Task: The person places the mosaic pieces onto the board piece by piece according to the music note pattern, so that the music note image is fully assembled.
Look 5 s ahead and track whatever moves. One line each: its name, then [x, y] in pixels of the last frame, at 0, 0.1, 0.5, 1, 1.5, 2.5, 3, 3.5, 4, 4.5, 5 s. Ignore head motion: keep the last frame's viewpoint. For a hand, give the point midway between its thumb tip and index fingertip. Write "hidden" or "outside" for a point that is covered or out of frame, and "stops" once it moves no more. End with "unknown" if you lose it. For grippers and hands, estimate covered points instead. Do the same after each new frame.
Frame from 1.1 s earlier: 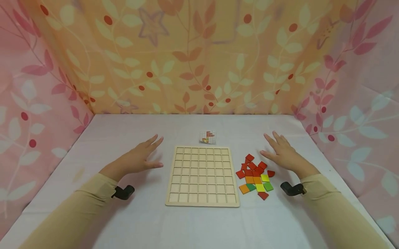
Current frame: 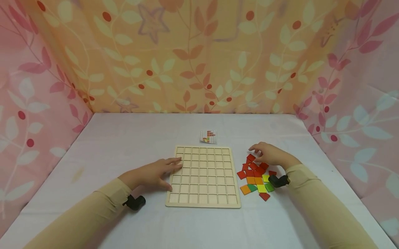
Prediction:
red square tile: [251, 158] [251, 158] [251, 158] [250, 158] [250, 157] [213, 148] [205, 149] stops
right hand: [251, 157] [251, 158] [251, 159] [251, 159] [251, 157] [214, 147] [206, 147] [203, 149] [204, 150] [217, 150] [238, 159]

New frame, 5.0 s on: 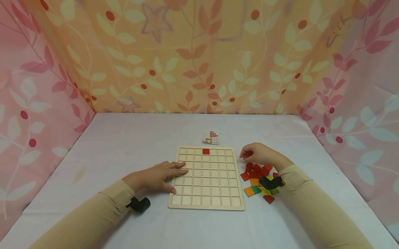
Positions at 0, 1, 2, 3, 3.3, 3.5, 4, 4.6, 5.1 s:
red triangle tile: [250, 165] [250, 163] [249, 158] [217, 151] [214, 151] stops
right hand: [242, 161] [250, 163] [251, 159] [219, 151] [215, 151] [214, 152] [212, 153] [213, 152] [229, 150]

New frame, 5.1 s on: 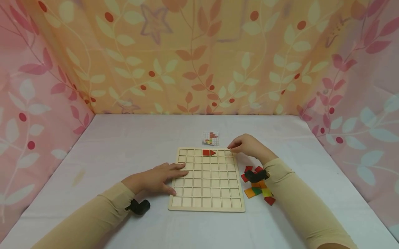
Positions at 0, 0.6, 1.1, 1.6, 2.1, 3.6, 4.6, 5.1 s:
red square tile: [259, 169] [259, 169] [260, 170] [259, 168] [248, 160] [206, 159] stops
right hand: [229, 151] [248, 166] [258, 170] [259, 171] [250, 161] [207, 157] [211, 156] [231, 156]

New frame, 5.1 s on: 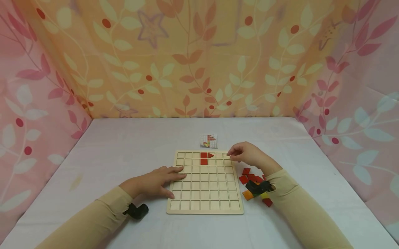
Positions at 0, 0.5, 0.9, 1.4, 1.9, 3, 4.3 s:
red square tile: [243, 180] [243, 180] [243, 179] [245, 179] [244, 174] [212, 162] [212, 163]
right hand: [229, 158] [240, 170] [243, 179] [245, 180] [243, 172] [212, 160] [226, 159]

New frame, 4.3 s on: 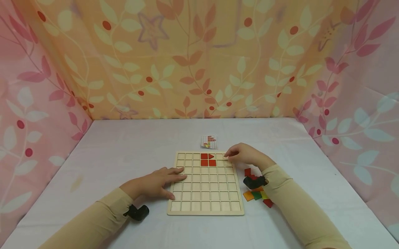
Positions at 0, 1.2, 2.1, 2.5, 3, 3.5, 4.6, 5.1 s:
red triangle tile: [247, 172] [248, 171] [251, 171] [250, 171] [247, 166] [234, 164] [219, 164] [219, 163]
right hand: [226, 159] [246, 173] [250, 172] [250, 173] [248, 168] [233, 163] [219, 165] [219, 164]

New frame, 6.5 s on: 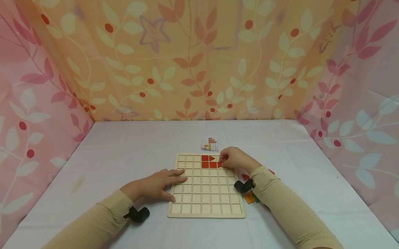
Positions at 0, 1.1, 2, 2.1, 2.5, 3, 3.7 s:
red square tile: [253, 181] [253, 181] [254, 181] [253, 179] [243, 170] [220, 167] [207, 172]
right hand: [221, 165] [253, 178] [253, 180] [253, 178] [243, 169] [220, 166] [207, 170]

